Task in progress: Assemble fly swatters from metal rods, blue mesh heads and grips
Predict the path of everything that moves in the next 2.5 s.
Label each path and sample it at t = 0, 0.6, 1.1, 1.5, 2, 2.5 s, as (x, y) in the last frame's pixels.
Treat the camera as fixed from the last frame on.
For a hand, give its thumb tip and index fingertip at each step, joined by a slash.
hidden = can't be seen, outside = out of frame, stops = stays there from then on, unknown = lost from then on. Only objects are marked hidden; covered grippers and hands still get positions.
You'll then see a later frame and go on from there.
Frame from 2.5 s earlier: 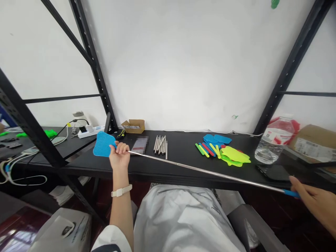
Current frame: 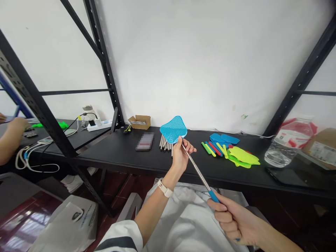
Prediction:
blue telescopic fly swatter: (194, 163) (198, 162) (199, 160) (199, 164) (208, 170) (205, 155)
left hand: (177, 134)/(184, 146) (193, 139)/(200, 151) (202, 166)/(205, 174) (198, 172)/(201, 178) (201, 179)/(203, 191) (197, 178)/(197, 188)
right hand: (212, 193)/(223, 211) (200, 176)/(209, 192) (199, 176)/(199, 191) (205, 161)/(195, 158) (212, 154)/(208, 159) (216, 128)/(216, 131)

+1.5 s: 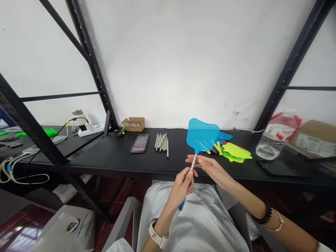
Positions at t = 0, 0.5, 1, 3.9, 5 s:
blue telescopic fly swatter: (193, 163) (202, 168) (199, 154) (180, 150) (179, 151)
left hand: (193, 171)/(196, 177) (196, 178)/(198, 190) (192, 177)/(192, 187) (127, 207)/(123, 214) (137, 197)/(134, 207)
right hand: (199, 160)/(189, 157) (205, 152)/(201, 158) (208, 127)/(208, 129) (226, 101)/(222, 103) (223, 106)/(224, 105)

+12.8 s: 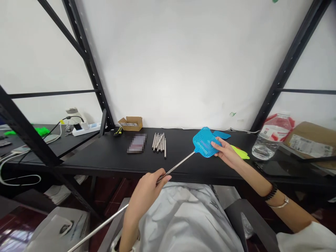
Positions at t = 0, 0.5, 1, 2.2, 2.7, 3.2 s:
blue telescopic fly swatter: (160, 178) (158, 183) (161, 185) (165, 189) (166, 190) (166, 191)
left hand: (169, 176)/(164, 185) (172, 173)/(168, 182) (176, 175)/(174, 180) (179, 179)/(176, 186) (180, 180)/(177, 186) (182, 181)/(178, 190)
right hand: (212, 143)/(212, 142) (211, 150)/(211, 150) (213, 144)/(209, 146) (214, 151)/(206, 144) (214, 153)/(207, 146) (217, 157)/(211, 151)

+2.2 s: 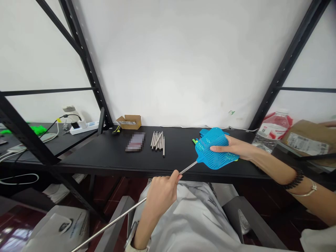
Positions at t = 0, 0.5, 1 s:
right hand: (213, 150)/(204, 142) (213, 151)/(206, 144) (215, 155)/(210, 150)

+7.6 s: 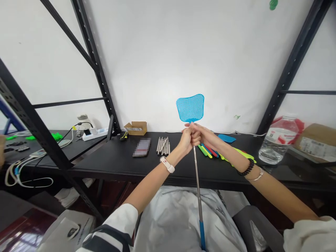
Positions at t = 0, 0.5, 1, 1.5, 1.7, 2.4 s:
blue telescopic fly swatter: (197, 172) (199, 179) (200, 184) (201, 195) (201, 198) (206, 179)
left hand: (194, 121)/(192, 134) (200, 141)/(196, 151) (202, 155)/(198, 165) (203, 178)/(200, 190) (203, 188)/(201, 200) (208, 208)/(214, 221)
right hand: (193, 127)/(187, 128) (194, 147)/(191, 144) (195, 161)/(193, 158) (197, 185)/(194, 174) (196, 194)/(193, 184) (205, 170)/(197, 176)

